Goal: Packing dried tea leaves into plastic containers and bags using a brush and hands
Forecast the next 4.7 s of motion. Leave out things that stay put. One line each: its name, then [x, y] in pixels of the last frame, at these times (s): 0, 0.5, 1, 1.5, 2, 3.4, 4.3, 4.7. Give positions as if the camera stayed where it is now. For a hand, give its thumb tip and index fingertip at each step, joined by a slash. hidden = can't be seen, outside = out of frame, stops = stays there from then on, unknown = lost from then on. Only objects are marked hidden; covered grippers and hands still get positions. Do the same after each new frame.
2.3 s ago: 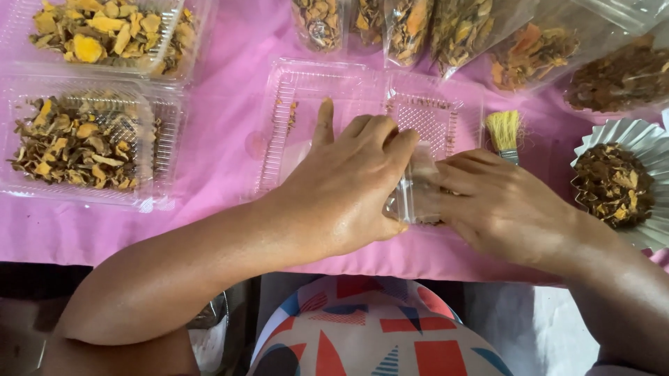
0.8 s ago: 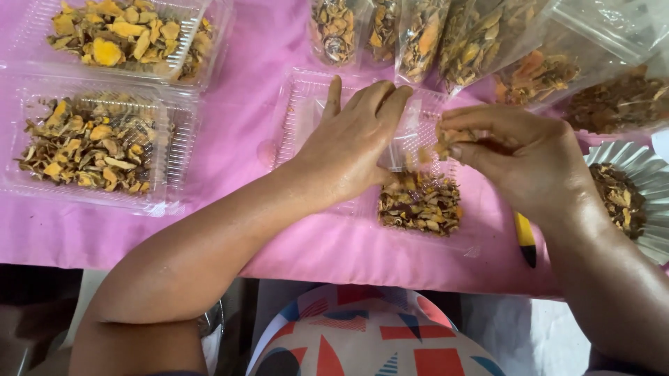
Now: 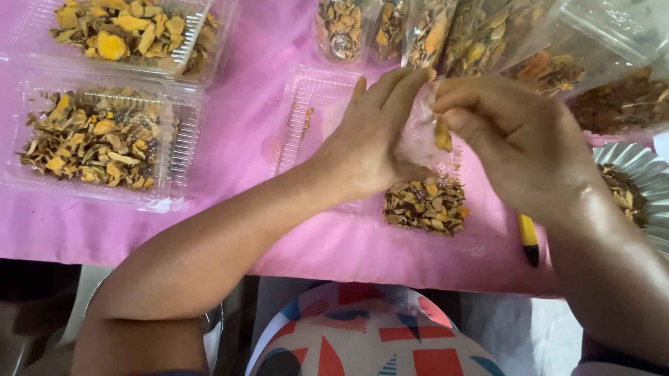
small clear zip bag: [416, 127] [377, 53] [387, 114] [412, 147] [400, 72] [398, 120] [374, 57] [392, 92]
bunch of dried yellow-brown tea pieces: [423, 205] [423, 205] [407, 202] [425, 202] [425, 202] [425, 202] [425, 202] [398, 203]
left hand: [436, 185]/[424, 74] [424, 129]/outside [370, 157]/[408, 66] [410, 204]/[424, 93] [431, 153]/[415, 7] [386, 175]/[405, 69] [429, 118]/[397, 18] [404, 153]/[411, 25]
right hand: [445, 115]/[436, 108] [428, 169]/[420, 127] [403, 198]/[391, 193] [433, 140]/[427, 131] [477, 135]/[471, 121] [454, 157]/[441, 143] [450, 120]/[438, 97] [404, 205]/[386, 176]

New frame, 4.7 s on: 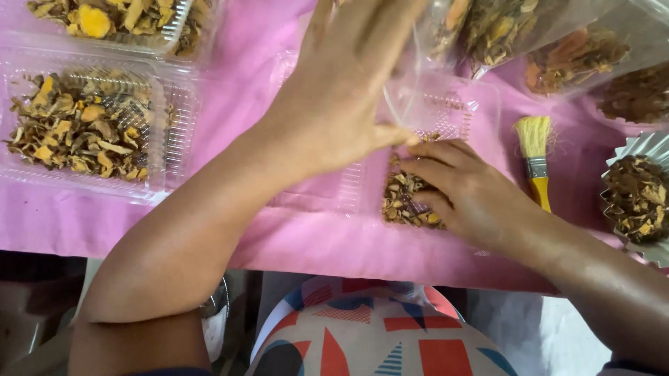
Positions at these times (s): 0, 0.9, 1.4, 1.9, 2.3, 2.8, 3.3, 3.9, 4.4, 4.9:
small clear zip bag: [406, 73] [426, 112] [407, 48] [411, 87] [411, 100] [411, 103] [419, 105] [426, 109] [426, 102] [369, 44]
bunch of dried yellow-brown tea pieces: [408, 196] [430, 202] [430, 202] [414, 202] [417, 207] [418, 207] [428, 208] stops
left hand: [416, 142]/outside [412, 178]/[435, 57] [432, 127]/outside [414, 159]/[439, 1] [395, 163]/[425, 32] [401, 172]/[425, 32] [405, 175]/[431, 43] [432, 174]/[437, 52] [451, 168]/[452, 28] [404, 79]/outside
right hand: [414, 197]/[395, 166] [446, 117]/[448, 102] [500, 117]/[490, 81] [466, 222]/[413, 201] [476, 232]/[414, 205] [474, 225]/[418, 218] [445, 193]/[431, 174] [441, 116]/[433, 76] [461, 100]/[441, 98] [484, 174]/[510, 23]

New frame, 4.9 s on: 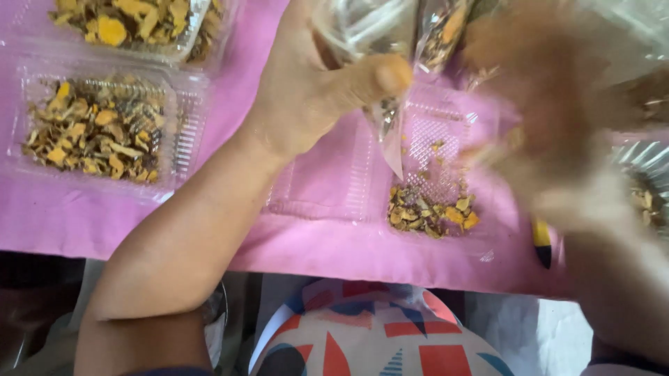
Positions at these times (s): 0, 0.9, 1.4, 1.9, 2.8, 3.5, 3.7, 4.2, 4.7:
small clear zip bag: [376, 57] [404, 60] [398, 86] [401, 97] [415, 120] [419, 116] stops
bunch of dried yellow-brown tea pieces: [429, 213] [429, 213] [429, 213] [419, 207] [425, 213] [446, 214] [446, 214] [446, 214] [440, 220]
left hand: [409, 89]/[407, 15] [445, 134]/outside [397, 149]/[408, 11] [395, 157]/[413, 33] [398, 177]/[431, 64] [436, 178]/[443, 63] [445, 180]/[447, 58] [428, 177]/[447, 50] [422, 179]/[446, 57]
right hand: [481, 178]/[502, 41] [421, 200]/[407, 114] [396, 189]/[410, 123] [411, 196]/[404, 165] [429, 215]/[413, 211] [468, 106]/[430, 108] [480, 99]/[455, 120] [476, 222]/[449, 178] [481, 215]/[445, 217]

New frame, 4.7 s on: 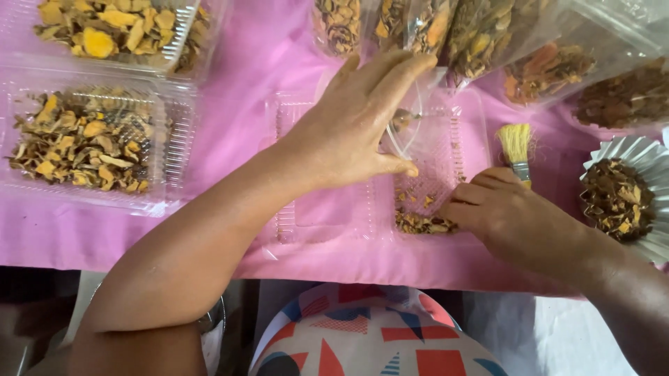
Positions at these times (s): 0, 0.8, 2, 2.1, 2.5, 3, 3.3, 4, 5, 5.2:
small clear zip bag: [411, 117] [413, 111] [405, 97] [404, 96] [405, 101] [410, 116] [415, 126] [408, 103] [424, 121] [418, 112]
open clear plastic clamshell container: [380, 165] [380, 165] [380, 165] [370, 160] [367, 151] [374, 152] stops
bunch of dried yellow-brown tea pieces: [431, 221] [429, 216] [408, 217] [405, 216] [405, 215] [422, 205] [429, 112] [401, 109] [418, 123] [414, 115]
left hand: [412, 181]/[429, 60] [432, 178]/[432, 49] [444, 161]/[414, 12] [443, 163]/[412, 10] [439, 161]/[424, 11] [418, 178]/[433, 46] [439, 192]/[439, 60] [448, 174]/[433, 17] [447, 196]/[452, 50] [451, 182]/[444, 35]
right hand: [473, 214]/[437, 218] [463, 104]/[465, 62] [447, 222]/[405, 215] [442, 235]/[395, 230] [463, 224]/[385, 226] [435, 208]/[422, 196] [442, 106]/[436, 104] [415, 291]/[415, 291] [531, 141]/[530, 123] [503, 211]/[458, 210]

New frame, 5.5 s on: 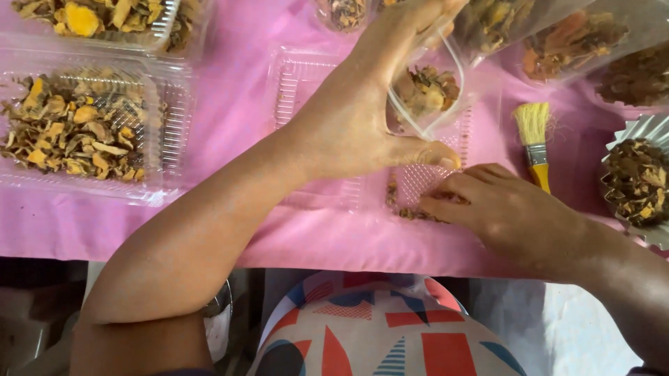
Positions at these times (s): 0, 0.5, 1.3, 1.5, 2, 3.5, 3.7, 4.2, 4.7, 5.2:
small clear zip bag: [426, 90] [428, 84] [429, 84] [429, 84] [427, 86] [426, 93] [425, 93] [426, 95] [435, 102] [440, 99]
bunch of dried yellow-brown tea pieces: [425, 92] [426, 87] [426, 86] [429, 86] [425, 88] [424, 97] [424, 96] [425, 97] [432, 104] [439, 103]
left hand: [464, 165]/outside [463, 154]/outside [469, 156]/outside [471, 158]/outside [472, 160]/outside [456, 167]/[459, 5] [459, 163]/[456, 3] [460, 168]/[455, 6] [468, 170]/[462, 16] [472, 174]/[475, 9]
right hand: [459, 238]/[419, 209] [426, 211]/[395, 187] [415, 210]/[385, 213] [433, 203]/[392, 209] [456, 236]/[413, 221] [473, 221]/[455, 197] [479, 210]/[463, 217] [472, 202]/[472, 225] [478, 106]/[478, 123] [502, 188]/[492, 205]

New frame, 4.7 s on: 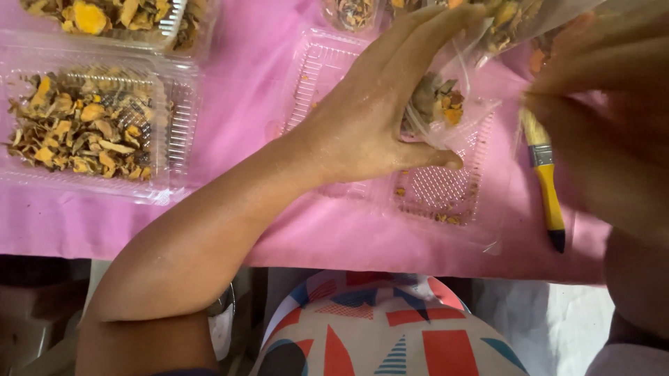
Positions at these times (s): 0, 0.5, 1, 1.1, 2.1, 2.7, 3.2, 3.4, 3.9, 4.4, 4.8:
small clear zip bag: [439, 101] [444, 98] [441, 97] [442, 98] [435, 96] [433, 101] [488, 27] [585, 8] [536, 59] [522, 30] [556, 33]
bunch of dried yellow-brown tea pieces: [436, 103] [442, 102] [439, 100] [440, 100] [431, 99] [432, 102] [478, 47] [576, 25] [521, 78] [492, 57] [551, 51]
left hand: [471, 170]/[466, 15] [475, 174]/[479, 8] [475, 166]/outside [470, 155]/outside [459, 170]/outside [463, 177]/[467, 9] [502, 119]/outside [529, 36]/outside [549, 8]/outside outside [522, 11]/outside
right hand: [483, 106]/[482, 123] [505, 188]/[495, 205] [452, 222]/[409, 223] [450, 234]/[419, 235] [464, 232]/[405, 222] [483, 78]/[464, 59] [523, 73]/[510, 64] outside [608, 58]/[544, 61] [625, 40]/[589, 7] [603, 8]/outside

